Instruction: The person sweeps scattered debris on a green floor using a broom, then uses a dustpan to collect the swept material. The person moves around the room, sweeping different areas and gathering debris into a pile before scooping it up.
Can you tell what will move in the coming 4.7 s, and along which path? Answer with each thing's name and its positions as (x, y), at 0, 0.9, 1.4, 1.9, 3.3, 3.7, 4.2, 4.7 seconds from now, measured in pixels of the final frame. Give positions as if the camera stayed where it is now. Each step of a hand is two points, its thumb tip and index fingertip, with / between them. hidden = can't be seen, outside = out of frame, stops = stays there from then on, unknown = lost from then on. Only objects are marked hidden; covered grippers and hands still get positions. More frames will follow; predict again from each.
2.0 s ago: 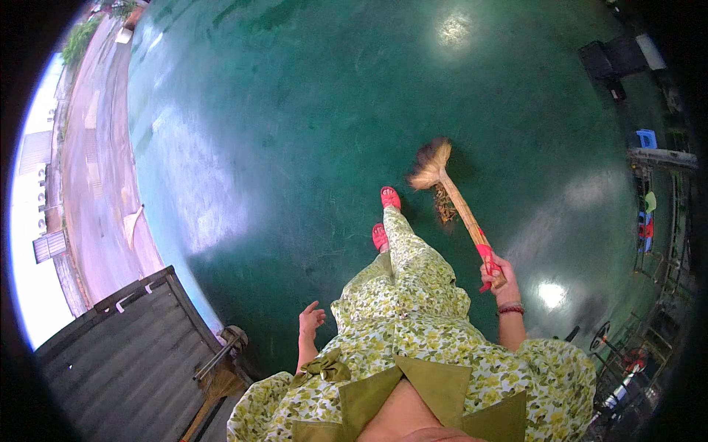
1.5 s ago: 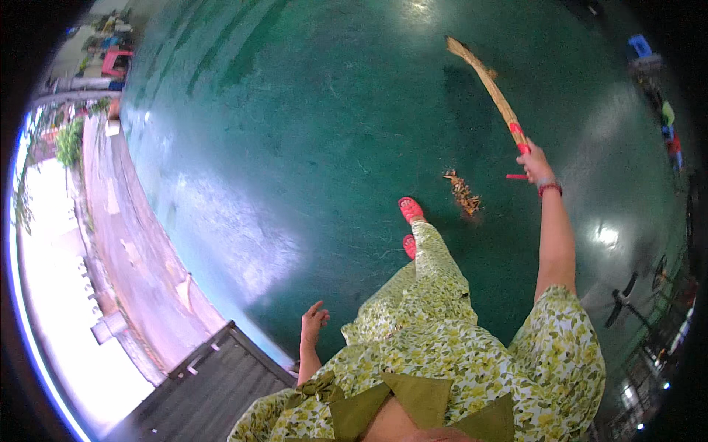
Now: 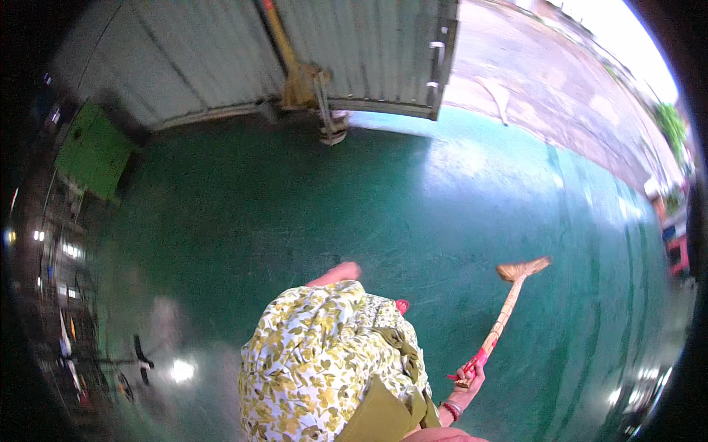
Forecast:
straw broom with red-wrapped handle and loop: (507, 309) (351, 174) (293, 156) (275, 133) (277, 152) (280, 141) (265, 126) (273, 130)
left hand: (357, 278)/(362, 275) (372, 171)/(374, 177) (296, 154)/(297, 155) (269, 138)/(271, 136) (272, 154)/(276, 152) (278, 142)/(281, 140) (265, 126)/(268, 124) (278, 129)/(279, 126)
right hand: (479, 364)/(479, 364) (442, 133)/(435, 127) (417, 93)/(425, 85) (315, 49)/(311, 44) (322, 95)/(324, 96) (319, 98)/(320, 99) (310, 88)/(302, 86) (310, 91)/(305, 95)

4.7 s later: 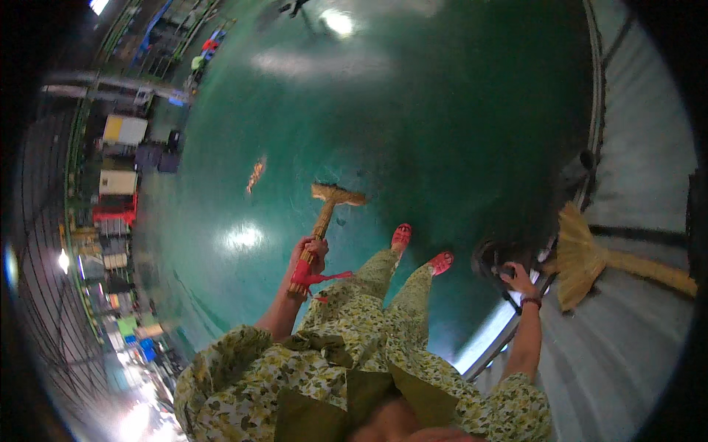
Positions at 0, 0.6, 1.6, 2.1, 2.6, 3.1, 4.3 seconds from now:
straw broom with red-wrapped handle and loop: (321, 227) (299, 272) (324, 281) (324, 327) (297, 313) (311, 282) (360, 219)
long-handled metal dustpan: (511, 260) (543, 251) (470, 148) (380, 130) (387, 161) (380, 167) (374, 155)
left hand: (309, 237)/(318, 239) (303, 268)/(304, 272) (329, 279)/(333, 279) (344, 321)/(347, 323) (320, 320)/(315, 320) (330, 286)/(322, 289) (396, 240)/(389, 239)
right hand: (506, 278)/(511, 263) (588, 258)/(587, 252) (474, 93)/(471, 88) (352, 119)/(344, 111) (352, 133)/(349, 127) (338, 124)/(335, 120) (335, 124)/(328, 119)

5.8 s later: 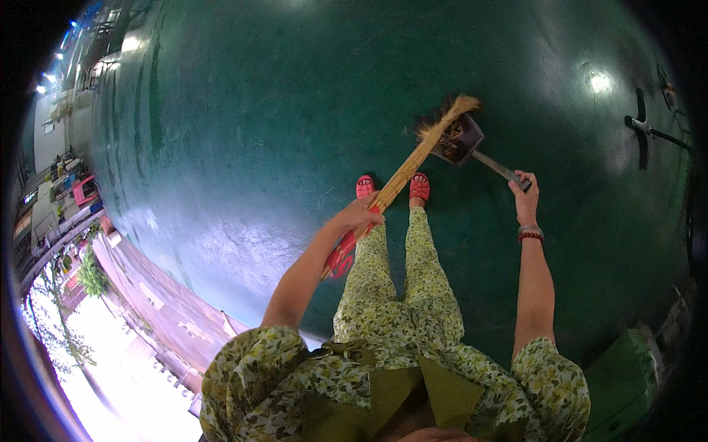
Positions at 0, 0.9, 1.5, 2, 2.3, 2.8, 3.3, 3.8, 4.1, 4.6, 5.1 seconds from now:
straw broom with red-wrapped handle and loop: (400, 180) (385, 202) (389, 196) (328, 154) (329, 133) (378, 160) (335, 40) (391, 166) (378, 173) (359, 211) (313, 344)
long-handled metal dustpan: (456, 138) (462, 141) (468, 145) (468, 141) (473, 132) (477, 133) (475, 132) (475, 136) (475, 138) (451, 160) (443, 220)
pile of brown debris: (452, 133) (461, 146) (481, 154) (480, 142) (481, 119) (487, 122) (484, 120) (486, 126) (486, 132) (417, 178) (410, 301)
left hand: (379, 222)/(380, 192) (380, 237)/(376, 221) (373, 245)/(374, 221) (321, 200)/(319, 187) (328, 167)/(324, 162) (337, 201)/(343, 194) (337, 67)/(335, 59) (355, 199)/(363, 180) (348, 227)/(350, 200) (354, 249)/(351, 225) (337, 357)/(337, 352)
right hand: (514, 183)/(523, 183) (527, 186)/(534, 184) (526, 182)/(535, 179) (529, 201)/(536, 198) (526, 202)/(534, 203) (516, 204)/(524, 204) (521, 203)/(528, 204) (518, 201)/(526, 203) (518, 199)/(524, 198) (511, 192)/(514, 186) (517, 222)/(521, 221)

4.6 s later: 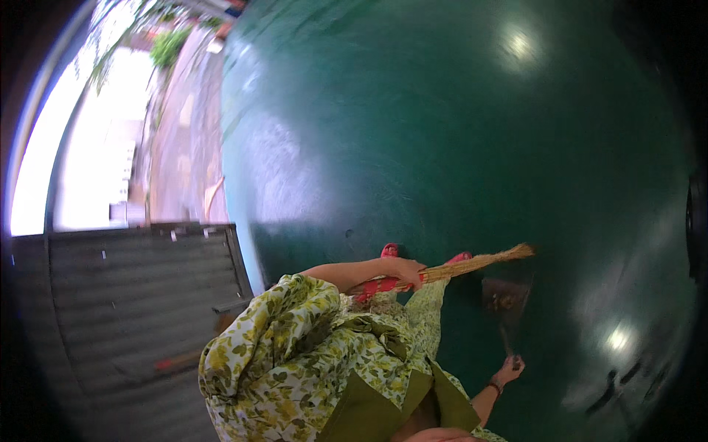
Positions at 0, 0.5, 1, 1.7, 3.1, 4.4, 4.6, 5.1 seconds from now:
straw broom with red-wrapped handle and loop: (442, 272) (289, 299) (237, 344) (222, 315) (214, 217) (207, 147) (208, 139) (204, 113)
long-handled metal dustpan: (506, 301) (471, 320) (401, 337) (298, 225) (244, 117) (230, 78) (228, 82) (221, 91)
pile of brown debris: (504, 301) (470, 321) (400, 340) (297, 228) (243, 118) (230, 79) (227, 83) (220, 92)
left hand: (415, 289)/(424, 271) (293, 326)/(296, 323) (241, 339)/(242, 343) (216, 315)/(217, 315) (213, 214)/(213, 212) (209, 144)/(209, 144) (211, 134)/(210, 132) (205, 113)/(206, 113)
right hand: (512, 357)/(517, 356) (496, 377)/(498, 378) (411, 403)/(420, 404) (289, 239)/(294, 240) (236, 102)/(240, 101) (227, 64)/(228, 63) (222, 63)/(226, 62) (217, 67)/(220, 67)

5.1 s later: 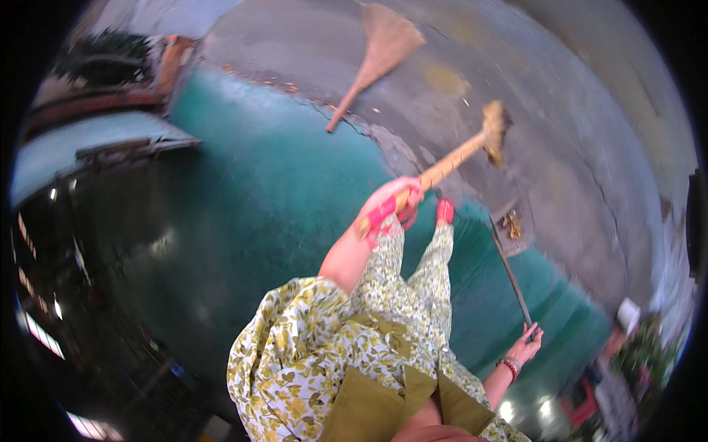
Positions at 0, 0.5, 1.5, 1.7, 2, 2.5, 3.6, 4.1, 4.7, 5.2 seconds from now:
straw broom with red-wrapped handle and loop: (437, 173) (324, 227) (356, 306) (334, 347) (330, 339) (214, 282) (115, 283) (94, 267) (67, 222) (56, 182)
long-handled metal dustpan: (512, 228) (512, 175) (492, 179) (493, 193) stops
pile of brown debris: (512, 225) (510, 170) (489, 179) stops
left hand: (417, 189)/(417, 191) (348, 245)/(346, 248) (369, 346)/(362, 332) (351, 367)/(349, 368) (331, 356)/(334, 358) (207, 329)/(208, 329) (113, 282)/(113, 283) (92, 264)/(91, 262) (68, 217)/(67, 220) (51, 175)/(49, 174)
right hand: (541, 332)/(538, 328) (552, 216)/(550, 218) (532, 200)/(540, 188) (523, 201)/(528, 190) (439, 217)/(439, 203) (266, 217)/(268, 196) (78, 285)/(81, 287) (62, 269)/(64, 269) (47, 234)/(49, 232) (32, 178)/(33, 176)

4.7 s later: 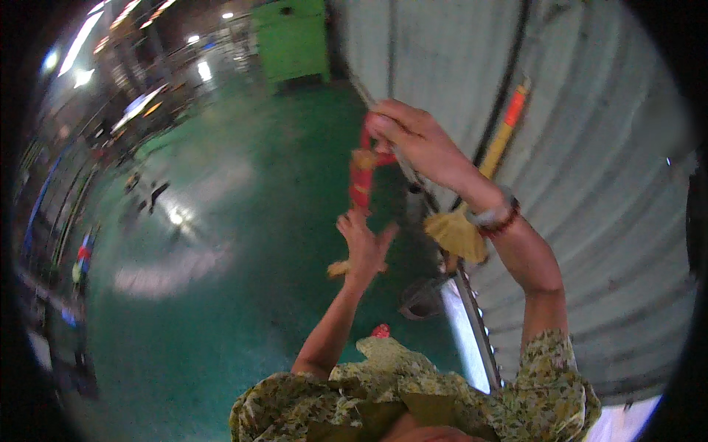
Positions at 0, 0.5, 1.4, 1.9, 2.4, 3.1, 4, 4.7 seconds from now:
straw broom with red-wrapped handle and loop: (360, 215) (447, 142) (471, 158) (469, 185) (469, 185) (469, 185) hidden hidden
left hand: (391, 232)/(370, 223) (468, 122)/(462, 109) (492, 138)/(494, 129) (472, 149)/(469, 135) (593, 394)/(593, 396) outside (611, 429)/(612, 429) (609, 396)/(614, 389)
right hand: (383, 138)/(384, 147) (516, 61)/(514, 64) (525, 101)/(528, 95) outside outside outside outside (599, 436)/outside

